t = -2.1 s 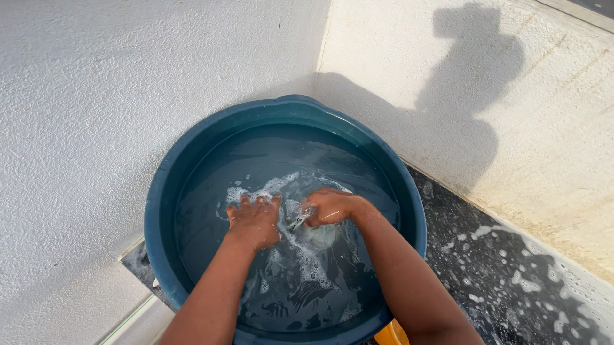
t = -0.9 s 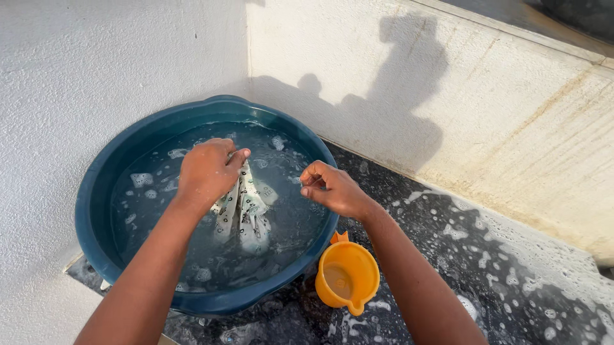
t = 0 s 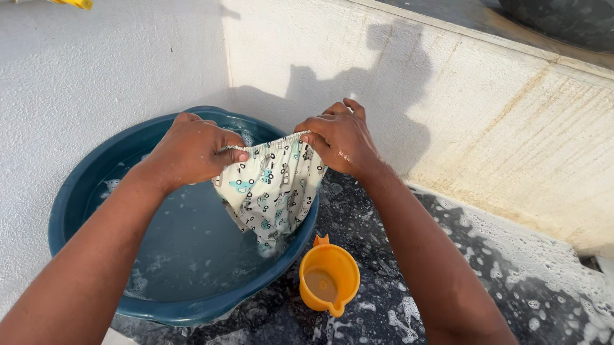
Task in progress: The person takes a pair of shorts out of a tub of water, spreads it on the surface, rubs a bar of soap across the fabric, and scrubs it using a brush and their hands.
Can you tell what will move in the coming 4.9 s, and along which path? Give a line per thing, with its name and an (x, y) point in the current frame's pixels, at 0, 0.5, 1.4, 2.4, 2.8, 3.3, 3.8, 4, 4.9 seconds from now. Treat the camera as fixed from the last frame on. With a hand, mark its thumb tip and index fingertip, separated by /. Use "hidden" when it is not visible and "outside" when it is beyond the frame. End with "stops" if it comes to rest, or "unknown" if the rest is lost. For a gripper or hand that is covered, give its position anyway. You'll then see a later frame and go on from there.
white shorts with vehicle print: (273, 190) (347, 168) (438, 263) (518, 304) (448, 315) (444, 309) (491, 301) (490, 309) (515, 316)
left hand: (248, 157)/(240, 151) (342, 129)/(328, 134) (434, 250)/(392, 234) (520, 320)/(503, 320) outside (397, 328)/(402, 315) (472, 270)/(489, 270) (484, 263)/(502, 273) (510, 297)/(484, 279)
right hand: (302, 140)/(299, 135) (439, 118)/(423, 118) (526, 249)/(514, 236) (515, 222)/(514, 225) outside/(416, 342) outside (583, 342)/(566, 328) outside/(595, 338) outside

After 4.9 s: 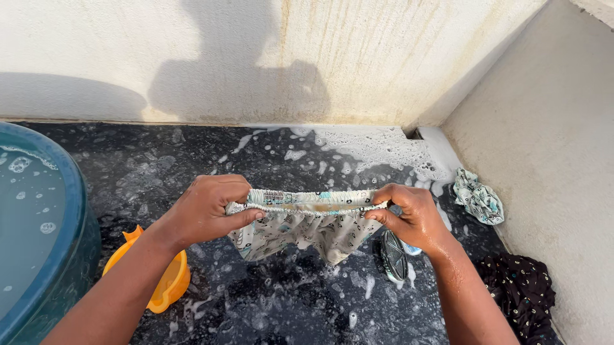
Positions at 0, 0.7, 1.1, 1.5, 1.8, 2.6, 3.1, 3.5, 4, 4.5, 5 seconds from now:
white shorts with vehicle print: (305, 222) (306, 161) (281, 246) (281, 252) stops
blue soap bar: (411, 248) (411, 248) (411, 248) (411, 248) (411, 248) (308, 239) (277, 253) (269, 254) (216, 282) (189, 273) (188, 288)
left hand: (259, 217)/(237, 210) (244, 161)/(240, 154) (250, 303)/(251, 294) (265, 294)/(262, 269) (272, 302)/(273, 275) (288, 318)/(297, 299) (279, 325)/(288, 307) (265, 334)/(277, 317) (235, 337)/(242, 319) (234, 344)/(241, 332) outside/(234, 339)
right hand: (365, 217)/(376, 204) (357, 163)/(361, 158) (332, 305)/(331, 302) (307, 305)/(309, 272) (377, 248)/(378, 239) (302, 271)/(290, 253) (288, 281)/(272, 277) (282, 285)/(275, 269) (244, 302)/(231, 297) (222, 296)/(206, 294) (224, 311)/(204, 315)

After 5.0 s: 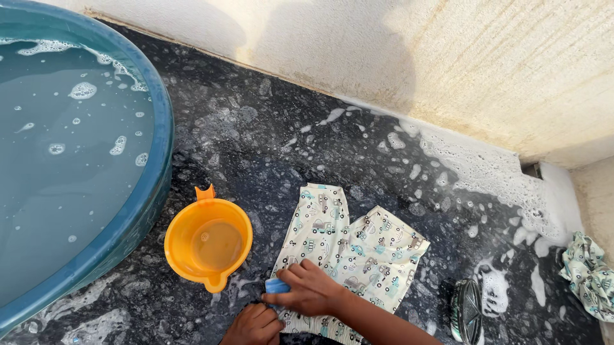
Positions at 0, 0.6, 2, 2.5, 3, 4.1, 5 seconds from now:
blue soap bar: (278, 287) (288, 259) (320, 265) (321, 265) (332, 264) (330, 265) (304, 268)
orange plastic mug: (208, 241) (208, 241) (208, 241) (208, 241) (242, 240) (196, 249) (196, 249)
left hand: (276, 328)/(280, 323) (282, 327)/(277, 323) (287, 333)/(281, 330) (277, 319)/(268, 311) (211, 249)/(207, 261) (186, 289)/(207, 285) (289, 324)/(293, 308)
right hand: (282, 295)/(263, 293) (289, 281)/(272, 267) (314, 264)/(319, 241) (311, 269)/(308, 248) (315, 267)/(314, 246) (314, 268)/(313, 245) (299, 286)/(286, 270)

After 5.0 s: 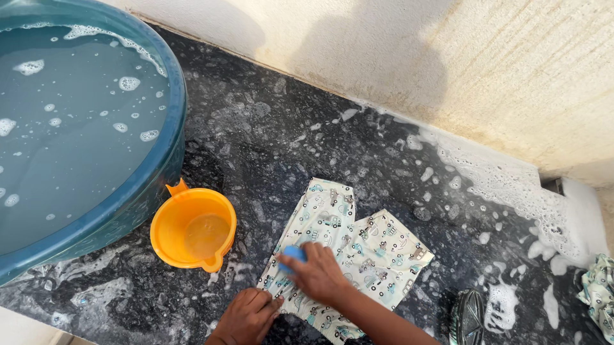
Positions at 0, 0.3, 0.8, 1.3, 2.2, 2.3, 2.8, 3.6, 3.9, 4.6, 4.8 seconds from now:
blue soap bar: (293, 258) (326, 189) (332, 182) (313, 194) (301, 246) (322, 205) (337, 191) (289, 252) (399, 229) (384, 263) (301, 322)
left hand: (275, 313)/(280, 298) (274, 314)/(279, 300) (273, 311)/(274, 302) (272, 305)/(276, 296) (273, 307)/(269, 304) (273, 307)/(269, 305) (275, 307)/(270, 305) (279, 306)/(270, 302) (285, 304)/(269, 303) (278, 299)/(264, 299) (281, 296)/(266, 297)
right hand: (289, 278)/(278, 261) (318, 200)/(319, 180) (324, 192)/(326, 173) (306, 207)/(301, 187) (298, 263)/(284, 246) (317, 218)/(314, 199) (328, 200)/(332, 179) (285, 270)/(279, 249) (386, 236)/(393, 215) (373, 271)/(385, 251) (294, 344)/(287, 313)

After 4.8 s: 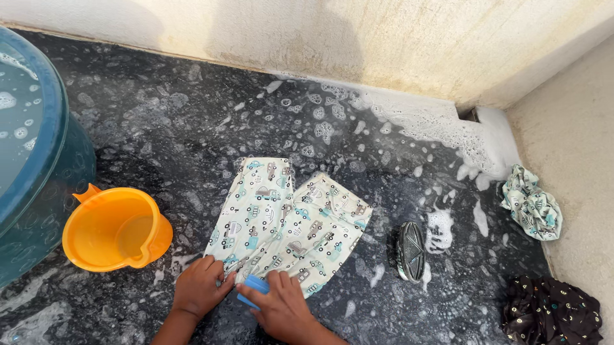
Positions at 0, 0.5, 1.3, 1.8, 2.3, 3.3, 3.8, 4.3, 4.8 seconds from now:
white shorts with vehicle print: (288, 232) (288, 232) (284, 225) (285, 229) (273, 248) (277, 252) stops
blue soap bar: (253, 290) (248, 285) (283, 268) (308, 235) (277, 213) (339, 182) (348, 198) (326, 182) (311, 199)
left hand: (234, 274)/(217, 278) (231, 270)/(217, 277) (218, 259)/(215, 258) (282, 244)/(280, 213) (264, 275)/(261, 267) (270, 264)/(260, 270) stops
right hand: (251, 312)/(237, 286) (249, 306)/(235, 283) (286, 277)/(280, 255) (300, 250)/(294, 230) (272, 234)/(265, 209) (324, 192)/(330, 172) (339, 206)/(347, 185) (315, 192)/(319, 172) (302, 208)/(307, 186)

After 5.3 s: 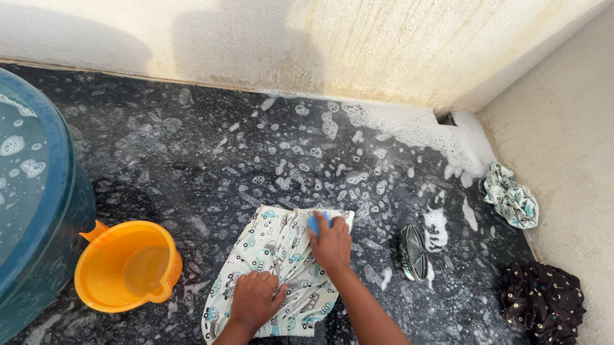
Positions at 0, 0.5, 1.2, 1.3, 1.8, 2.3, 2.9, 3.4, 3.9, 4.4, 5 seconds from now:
white shorts with vehicle print: (282, 270) (283, 279) (285, 276) (285, 276) (285, 276) (285, 276) (285, 276) (285, 276) (290, 251) (288, 239) (288, 239)
blue soap bar: (319, 222) (274, 251) (256, 203) (279, 190) (246, 230) (245, 240) (322, 209) (337, 217) (339, 221) (287, 259) (314, 245)
left hand: (284, 286)/(273, 289) (263, 300)/(263, 279) (251, 307)/(260, 296) (253, 307)/(260, 296) (255, 301)/(262, 291) (256, 301)/(261, 292) (258, 296)/(264, 285) (258, 295)/(263, 281) (259, 276)/(260, 257) (263, 308)/(249, 249) (262, 307)/(246, 251)
right hand: (309, 234)/(314, 213) (269, 267)/(266, 244) (253, 218)/(248, 200) (271, 201)/(274, 182) (256, 236)/(238, 230) (251, 251)/(235, 249) (309, 219)/(310, 201) (328, 226)/(334, 206) (330, 231)/(334, 212) (284, 276)/(276, 263) (309, 257)/(303, 244)

